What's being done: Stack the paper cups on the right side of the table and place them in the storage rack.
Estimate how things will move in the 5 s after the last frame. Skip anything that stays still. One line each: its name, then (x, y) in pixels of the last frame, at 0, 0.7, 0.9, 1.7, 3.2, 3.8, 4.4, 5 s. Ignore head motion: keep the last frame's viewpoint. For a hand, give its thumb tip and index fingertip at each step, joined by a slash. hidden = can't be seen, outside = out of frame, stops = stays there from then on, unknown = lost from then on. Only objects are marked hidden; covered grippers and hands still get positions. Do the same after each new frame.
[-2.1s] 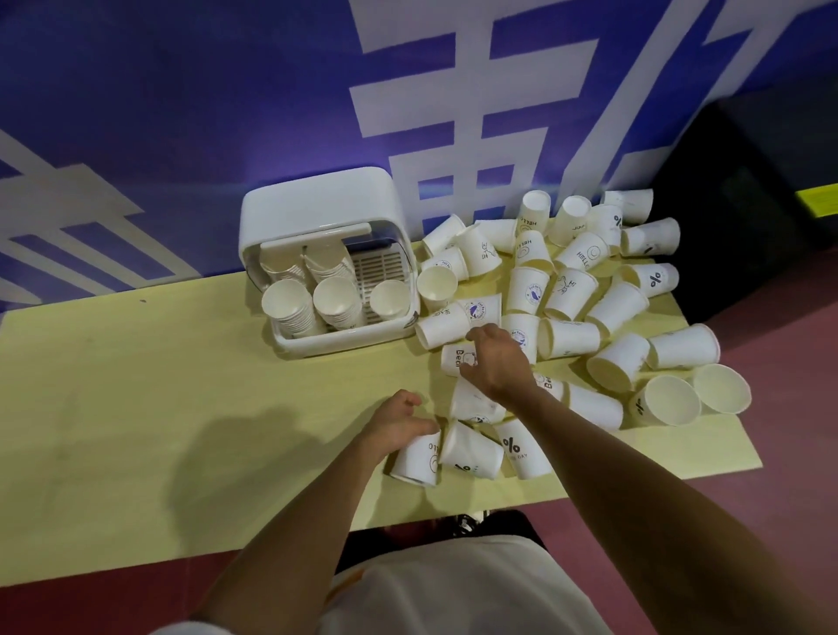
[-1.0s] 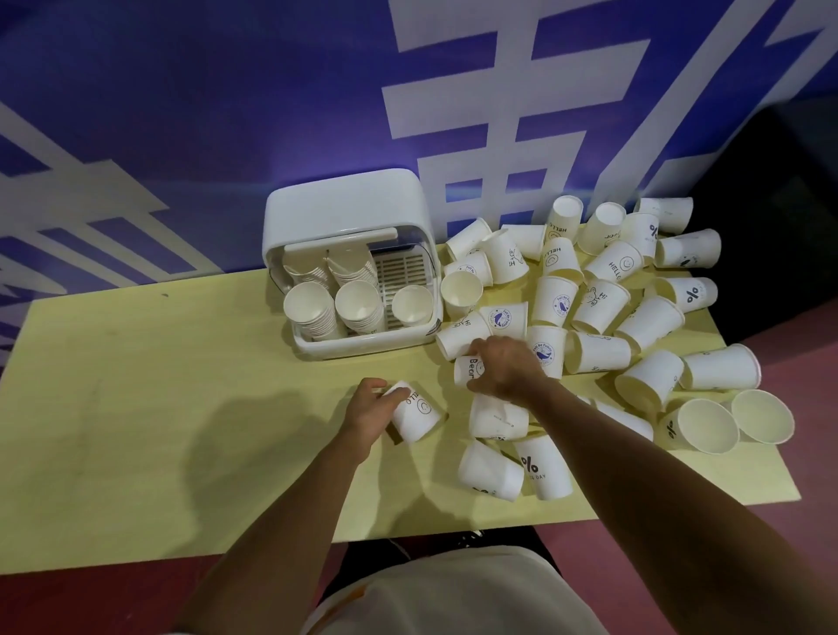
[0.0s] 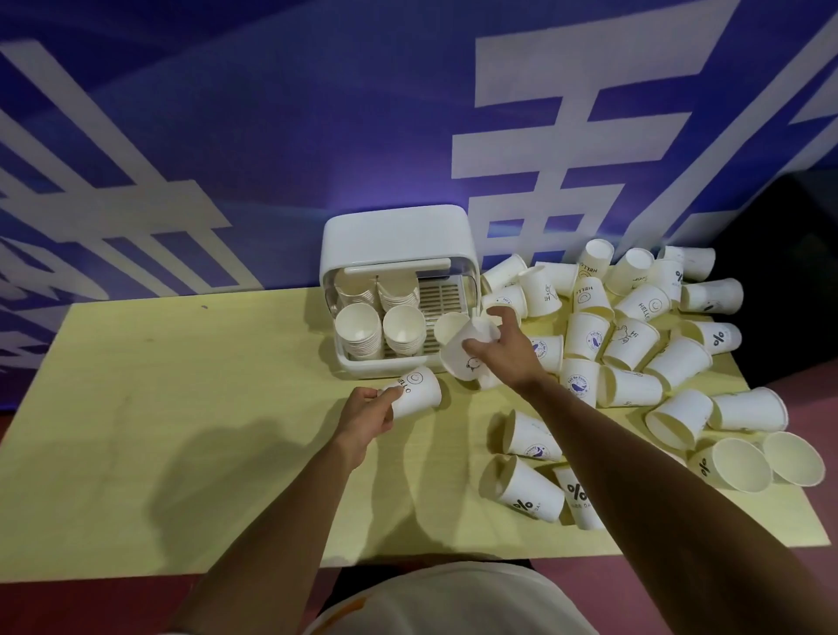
HELLO smiley paper cup: (414, 391) (409, 387) (405, 386) (407, 386) (409, 390) (433, 387) (456, 306) (451, 326)
white paper cup with black lettering: (469, 348) (463, 322) (463, 323) (465, 318) (447, 318) (452, 327) hidden hidden
left hand: (400, 388)/(386, 397) (401, 399)/(400, 396) (400, 398)/(403, 397) (408, 400)/(402, 395) (412, 402)/(405, 393) (438, 402)/(431, 387) stops
right hand: (465, 343)/(487, 313) (469, 326)/(494, 320) (470, 323)/(477, 325) (453, 339)/(472, 319) (439, 338)/(466, 310) (436, 365)/(454, 352) (442, 317)/(468, 284) (457, 346)/(488, 312)

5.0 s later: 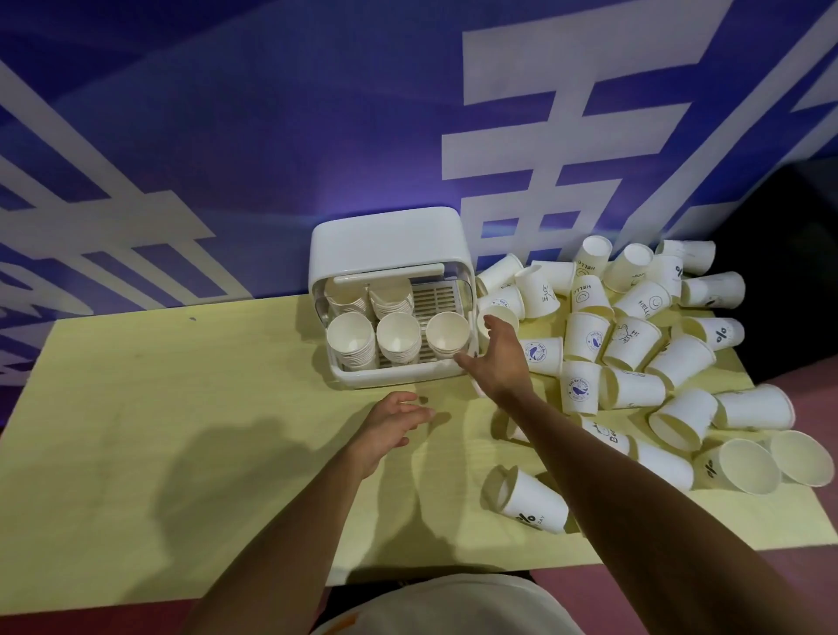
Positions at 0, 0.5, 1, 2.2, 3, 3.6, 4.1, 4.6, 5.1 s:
small percent-sign paper cup: (533, 501) (533, 501) (538, 500) (487, 453) (400, 423) (407, 404) (431, 386) (465, 310) (444, 315)
white paper cup with small print: (516, 431) (516, 431) (527, 423) (500, 368) (445, 323) (446, 332) (446, 332) hidden hidden
left hand: (434, 409)/(422, 397) (499, 442)/(487, 424) (539, 505)/(522, 456) (482, 456)/(469, 431) (398, 428)/(380, 403) (407, 402)/(392, 392) (428, 386)/(412, 375) (423, 397)/(420, 399) (402, 406)/(402, 405)
right hand: (454, 354)/(485, 317) (509, 405)/(527, 372) (532, 442)/(535, 405) (492, 386)/(510, 345) (437, 344)/(457, 298) (443, 382)/(444, 354) (428, 413)/(433, 367) (450, 335)/(473, 301) (434, 338)/(458, 303)

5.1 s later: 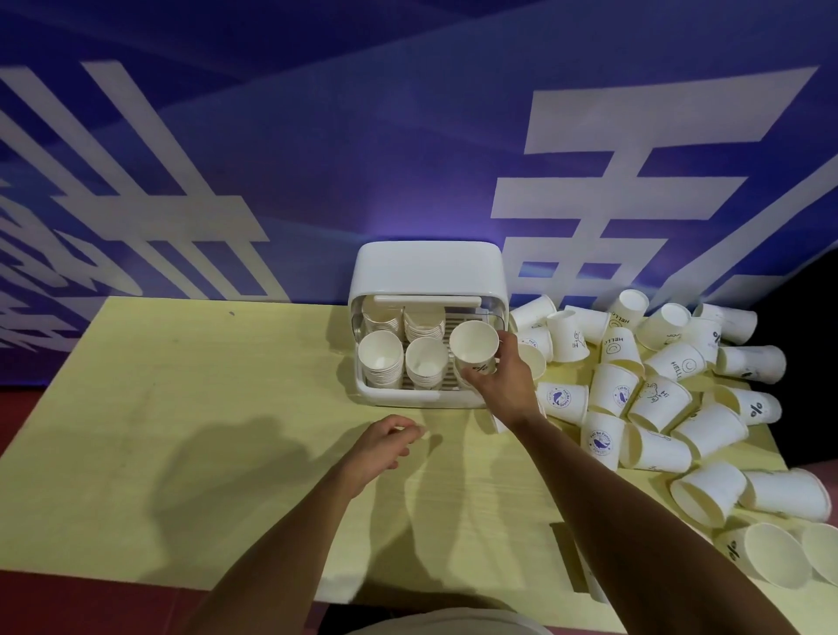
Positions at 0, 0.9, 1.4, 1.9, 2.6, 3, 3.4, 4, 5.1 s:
paper cup with black doodle: (498, 423) (498, 423) (498, 423) (539, 422) (523, 438) (493, 438) (438, 437) (410, 428) (441, 385)
paper cup with blue logo: (601, 440) (601, 440) (601, 440) (602, 436) (587, 422) (583, 421) (544, 380) (480, 348) (476, 355)
left hand: (422, 430)/(421, 429) (475, 435)/(466, 425) (548, 450)/(527, 403) (536, 443)/(519, 403) (517, 458)/(505, 427) (491, 460)/(480, 431) (439, 461)/(431, 431) (408, 448)/(401, 421) (445, 416)/(431, 391)
right hand: (462, 368)/(489, 337) (534, 406)/(556, 382) (610, 440)/(623, 433) (609, 434)/(614, 435) (576, 428)/(604, 430) (558, 424)/(597, 430) (519, 395)/(559, 374) (461, 373)/(493, 327) (435, 388)/(465, 352)

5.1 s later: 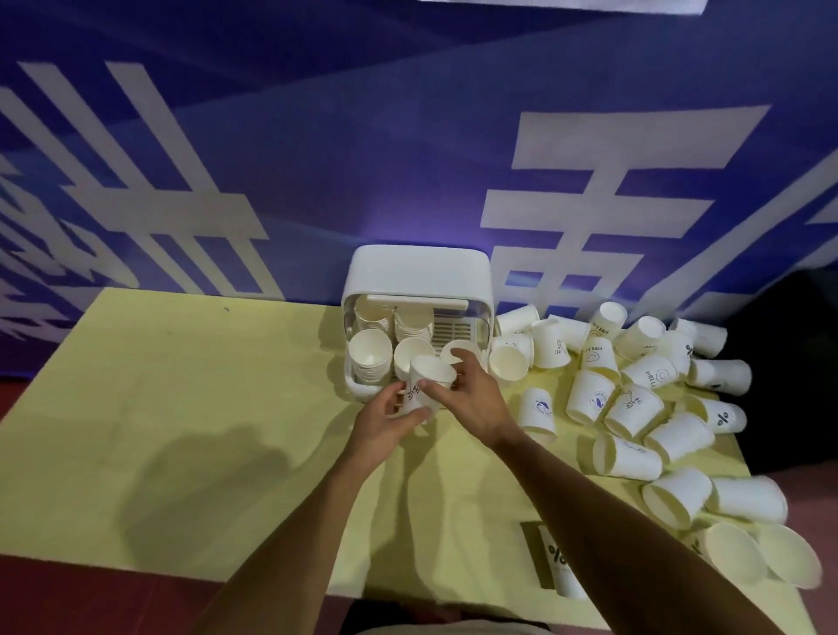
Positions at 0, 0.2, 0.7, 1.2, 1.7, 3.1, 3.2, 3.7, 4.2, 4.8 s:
paper cup with black doodle: (427, 382) (434, 354) (419, 353) stops
white paper cup with faint print: (628, 458) (628, 458) (628, 458) (628, 458) (628, 458) (628, 458) (628, 458) (628, 458) (609, 457) (604, 440)
stack of white paper cups: (462, 357) (462, 357) (462, 357) (459, 362) (455, 358) (454, 333) stops
left hand: (429, 411)/(416, 387) (421, 415)/(406, 392) (393, 423)/(378, 398) (397, 405)/(388, 382) (413, 411)/(404, 382) (448, 432)/(438, 401) (468, 435)/(458, 404) (539, 451)/(518, 411) (568, 438)/(547, 404) (557, 433)/(543, 399)
right hand: (420, 382)/(450, 351) (419, 362)/(443, 334) (400, 368)/(429, 332) (445, 379)/(477, 351) (438, 371)/(473, 347) (466, 386)/(482, 356) (492, 400)/(513, 368) (595, 450)/(604, 423) (633, 473)/(623, 439) (601, 457)/(612, 420)

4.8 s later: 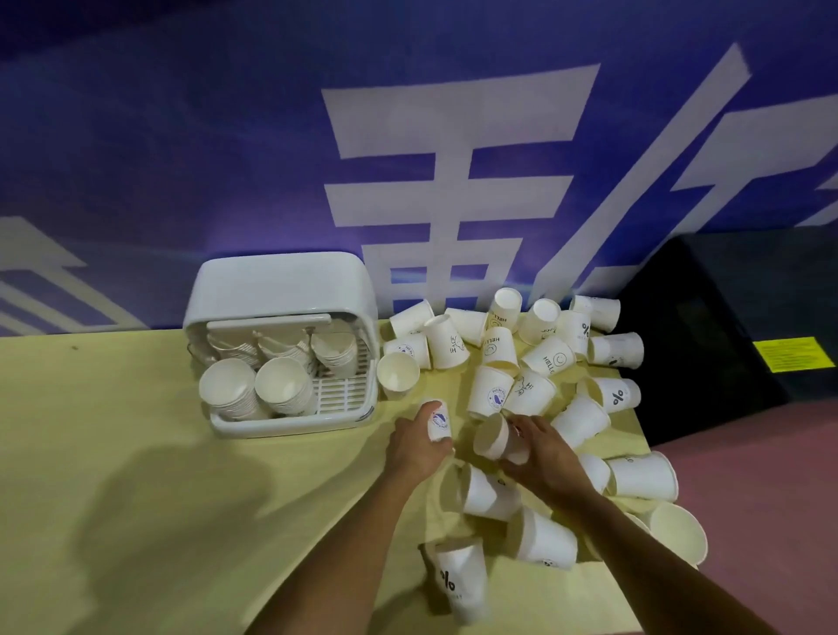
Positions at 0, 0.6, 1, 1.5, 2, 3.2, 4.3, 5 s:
paper cup with blue logo: (436, 420) (346, 451) (303, 471) (289, 478) (307, 459) (351, 365) (342, 386) (342, 386)
white paper cup with faint print: (501, 440) (392, 384) (335, 383) (329, 384) (323, 395) (323, 395) hidden hidden
left hand: (451, 442)/(438, 405) (348, 458)/(334, 436) (301, 473)/(287, 455) (286, 481)/(272, 461) (303, 451)/(292, 439) (316, 433)/(309, 427) (406, 472)/(394, 446) (481, 546)/(460, 508)
right hand: (496, 462)/(507, 418) (378, 413)/(401, 369) (330, 407)/(348, 351) (330, 409)/(348, 362) (331, 428)/(344, 382) (327, 389)/(355, 349) (443, 435)/(468, 399) (490, 509)/(506, 467)

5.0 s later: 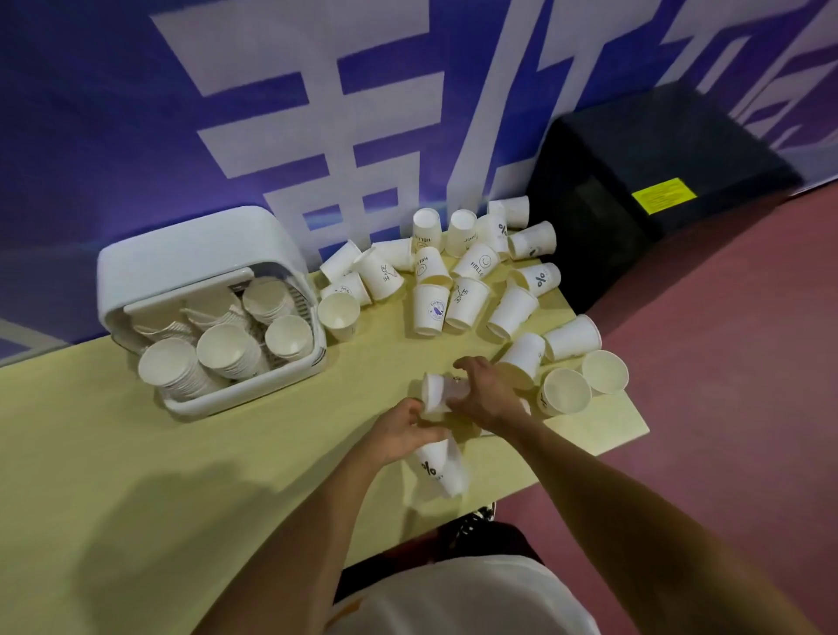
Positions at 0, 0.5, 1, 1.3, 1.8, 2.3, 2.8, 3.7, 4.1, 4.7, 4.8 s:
white paper cup with dark text: (444, 393) (440, 394) (409, 360) (337, 321) (266, 325) (266, 333) (264, 339) (264, 339) hidden hidden hidden
tall percent-sign paper cup: (441, 465) (444, 466) (404, 437) (335, 412) (265, 422) (247, 420) (262, 402) (288, 357) (258, 317) (264, 332) (268, 334)
left hand: (449, 431)/(426, 410) (451, 446)/(423, 416) (407, 425)/(381, 403) (340, 405)/(310, 383) (267, 419)/(240, 399) (256, 418)/(230, 397) (267, 388)/(241, 380) (263, 391)/(246, 388) (268, 409)/(255, 398) (266, 418)/(251, 406) (267, 419)/(252, 406)
right hand: (451, 401)/(458, 365) (448, 412)/(446, 377) (407, 380)/(421, 349) (340, 351)/(359, 315) (267, 349)/(279, 304) (266, 354)/(284, 312) (278, 371)/(283, 329) (287, 367)/(303, 329) (264, 338)/(279, 295) (258, 349)/(282, 302) (268, 353)/(287, 305)

